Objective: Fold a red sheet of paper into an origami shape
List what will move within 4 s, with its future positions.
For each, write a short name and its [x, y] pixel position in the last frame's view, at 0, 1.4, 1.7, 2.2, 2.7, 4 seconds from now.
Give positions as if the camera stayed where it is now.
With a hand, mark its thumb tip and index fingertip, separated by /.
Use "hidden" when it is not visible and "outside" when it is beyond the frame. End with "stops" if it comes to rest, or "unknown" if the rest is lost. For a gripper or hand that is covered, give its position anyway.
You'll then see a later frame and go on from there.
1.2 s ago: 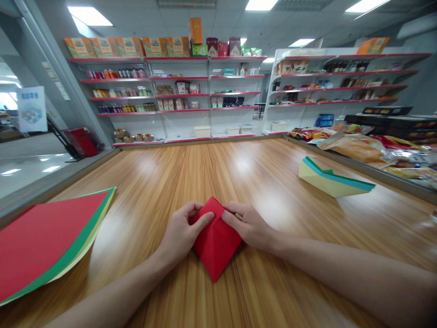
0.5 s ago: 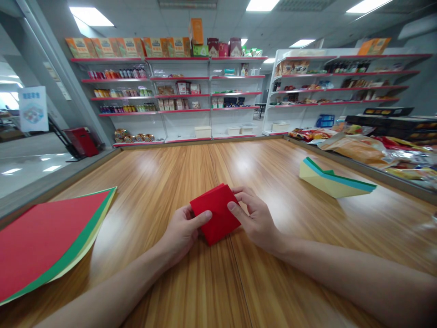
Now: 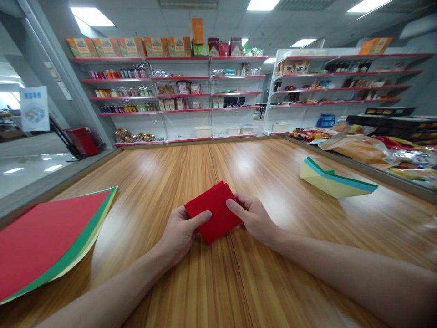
left hand: [210, 211]/[212, 205] [202, 203]/[206, 199] [201, 203]/[206, 199] [202, 204]/[206, 203] [206, 206]/[211, 204] [213, 213]/[216, 212]
right hand: [228, 201]/[222, 205] [226, 206]/[219, 210] [221, 216]/[217, 223] [221, 216]/[220, 226] [220, 217]/[230, 230] [229, 197]/[232, 215]

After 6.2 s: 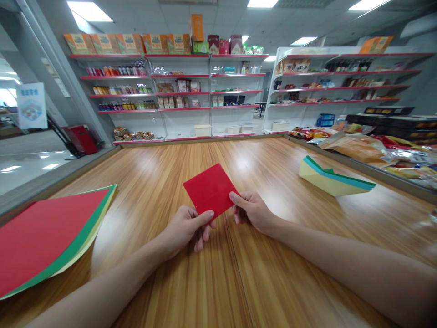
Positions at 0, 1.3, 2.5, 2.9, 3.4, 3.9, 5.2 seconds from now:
folded red origami paper: [211, 191] [214, 194] [220, 216] [220, 216] [221, 217] [219, 215] [211, 203]
left hand: [215, 212]/[215, 229] [217, 216]/[219, 229] [219, 222]/[221, 229] [218, 221]/[219, 228] [217, 220]/[220, 228] [217, 218]/[218, 226] [215, 217]/[218, 211]
right hand: [231, 193]/[235, 212] [231, 197]/[235, 218] [228, 203]/[225, 213] [231, 195]/[231, 212] [226, 208]/[226, 213] [228, 201]/[229, 215] [221, 222]/[224, 224]

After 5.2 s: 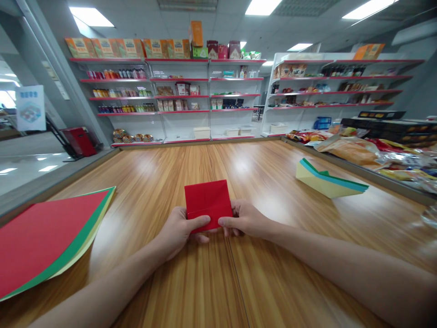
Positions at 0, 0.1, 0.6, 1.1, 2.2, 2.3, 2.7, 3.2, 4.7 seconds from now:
folded red origami paper: [209, 205] [209, 206] [210, 204] [211, 206] [205, 211] [204, 214] [207, 225] [208, 232] [211, 237]
left hand: [212, 218]/[215, 213] [213, 219]/[216, 215] [211, 215]/[215, 211] [209, 209]/[212, 212] [194, 196]/[200, 199] [192, 195]/[200, 199] [200, 202]/[198, 222] [203, 204]/[207, 216] [209, 216]/[215, 219]
right hand: [219, 223]/[221, 225] [218, 222]/[222, 226] [222, 206]/[224, 222] [226, 198]/[230, 211] [221, 218]/[230, 237] [219, 223]/[229, 242] [220, 217]/[230, 235] [221, 211]/[229, 231] [220, 211]/[225, 227]

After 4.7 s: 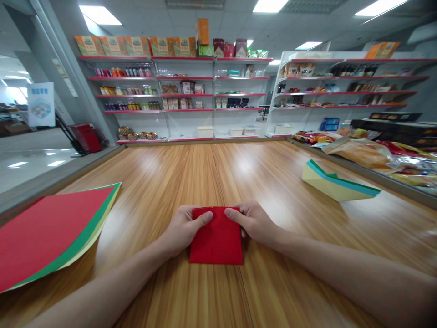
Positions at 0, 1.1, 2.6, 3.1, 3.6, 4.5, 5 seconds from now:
folded red origami paper: [216, 236] [219, 228] [220, 238] [215, 208] [218, 208] [218, 217] [227, 238]
left hand: [215, 214]/[221, 218] [213, 215]/[217, 215] [215, 246]/[220, 257] [222, 220]/[223, 222] [211, 204]/[220, 217] [208, 202]/[213, 194] [218, 219]/[224, 208]
right hand: [226, 210]/[230, 227] [224, 224]/[231, 232] [227, 223]/[221, 225] [224, 217]/[228, 230] [225, 215]/[229, 232] [235, 210]/[220, 196] [228, 214]/[227, 220]

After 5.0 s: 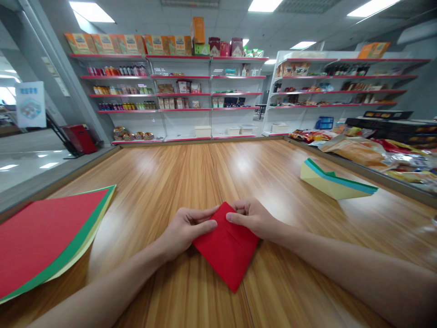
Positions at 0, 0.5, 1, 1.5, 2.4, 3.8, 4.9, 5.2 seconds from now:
folded red origami paper: [227, 243] [225, 250] [226, 214] [227, 214] [224, 202] [222, 201] [219, 212] [219, 212]
left hand: [218, 224]/[223, 211] [221, 224]/[227, 225] [222, 227]/[223, 224] [223, 230]/[224, 222] [219, 218]/[215, 227] [220, 219]/[212, 247] [212, 211]/[216, 249] [209, 207]/[218, 247]
right hand: [228, 217]/[226, 223] [225, 219]/[225, 231] [230, 205]/[224, 207] [230, 209]/[222, 207] [226, 214]/[221, 213] [227, 223]/[224, 216] [229, 229]/[221, 220] [231, 230]/[223, 220]

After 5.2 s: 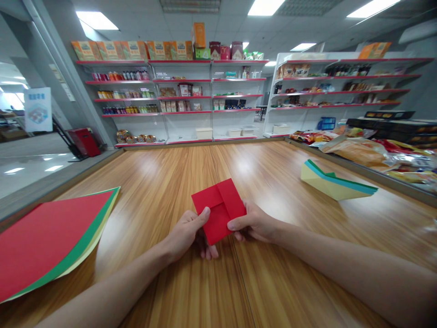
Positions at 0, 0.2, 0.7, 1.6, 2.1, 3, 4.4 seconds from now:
folded red origami paper: [219, 211] [219, 213] [218, 218] [219, 229] [219, 246] [220, 251] [221, 238]
left hand: [210, 207]/[218, 245] [212, 209]/[219, 241] [208, 206]/[216, 233] [193, 208]/[202, 248] [212, 220]/[213, 239] [215, 213]/[207, 235] [225, 229]/[222, 226]
right hand: [230, 228]/[223, 219] [231, 229]/[225, 223] [233, 235]/[228, 229] [238, 246]/[229, 236] [231, 220]/[232, 234] [224, 219]/[232, 234] [224, 234]/[220, 231]

